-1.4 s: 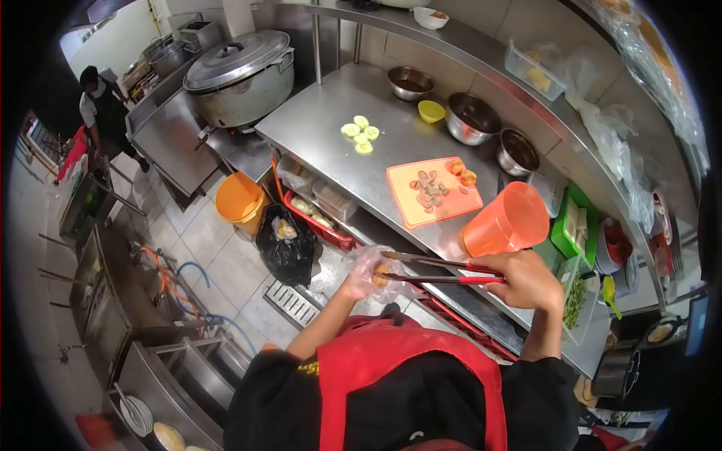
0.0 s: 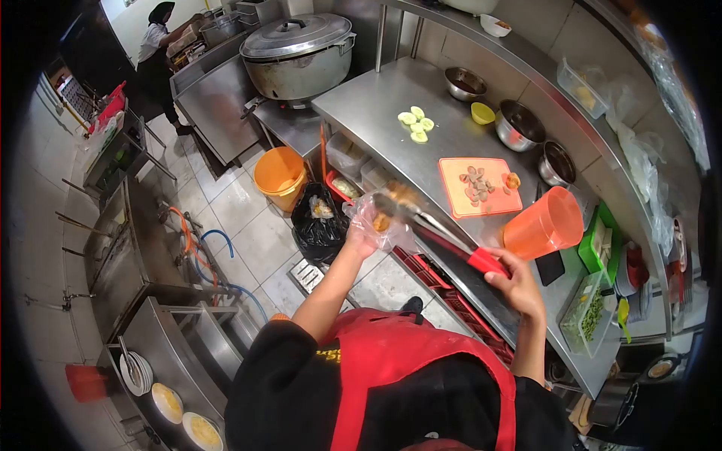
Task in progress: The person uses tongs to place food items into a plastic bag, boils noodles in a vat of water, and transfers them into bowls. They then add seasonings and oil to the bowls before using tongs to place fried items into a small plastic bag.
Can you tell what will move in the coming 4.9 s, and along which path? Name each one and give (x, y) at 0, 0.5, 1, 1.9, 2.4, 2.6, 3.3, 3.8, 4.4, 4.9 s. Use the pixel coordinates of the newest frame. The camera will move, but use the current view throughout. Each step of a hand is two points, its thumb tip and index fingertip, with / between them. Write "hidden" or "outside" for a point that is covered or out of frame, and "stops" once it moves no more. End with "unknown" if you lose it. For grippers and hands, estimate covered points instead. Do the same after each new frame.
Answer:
red-handled metal tongs: (442, 235) (467, 219) (514, 203) (423, 237) (418, 247) (423, 245) (497, 182) (511, 224) stops
small clear plastic bag: (378, 223) (376, 236) (373, 236) (373, 212) (364, 217) (364, 217) (361, 227) (418, 255) (464, 316) (509, 424)
golden fried food piece: (381, 223) (368, 241) (363, 240) hidden hidden hidden (362, 236) (418, 266) hidden hidden
golden fried food piece: (399, 193) (374, 233) (368, 234) (383, 208) (368, 217) (368, 215) (361, 222) (422, 254) hidden hidden
golden fried food piece: (512, 180) (512, 180) (512, 180) (376, 197) (362, 205) (361, 205) (352, 215) (418, 242) hidden hidden
left hand: (362, 201)/(383, 200) (354, 216)/(377, 217) (352, 217)/(373, 219) (353, 192)/(380, 193) (339, 199)/(367, 197) (340, 200)/(366, 198) (338, 210)/(360, 208) (403, 234)/(426, 238) (452, 299)/(461, 294) (506, 420)/(520, 411)
right hand: (487, 277)/(488, 250) (501, 270)/(507, 241) (501, 227)/(519, 221) (458, 277)/(462, 251) (463, 284)/(464, 251) (474, 288)/(474, 253) (494, 205)/(504, 201) (445, 269)/(455, 266) (495, 336)/(493, 336) (522, 445)/(534, 433)

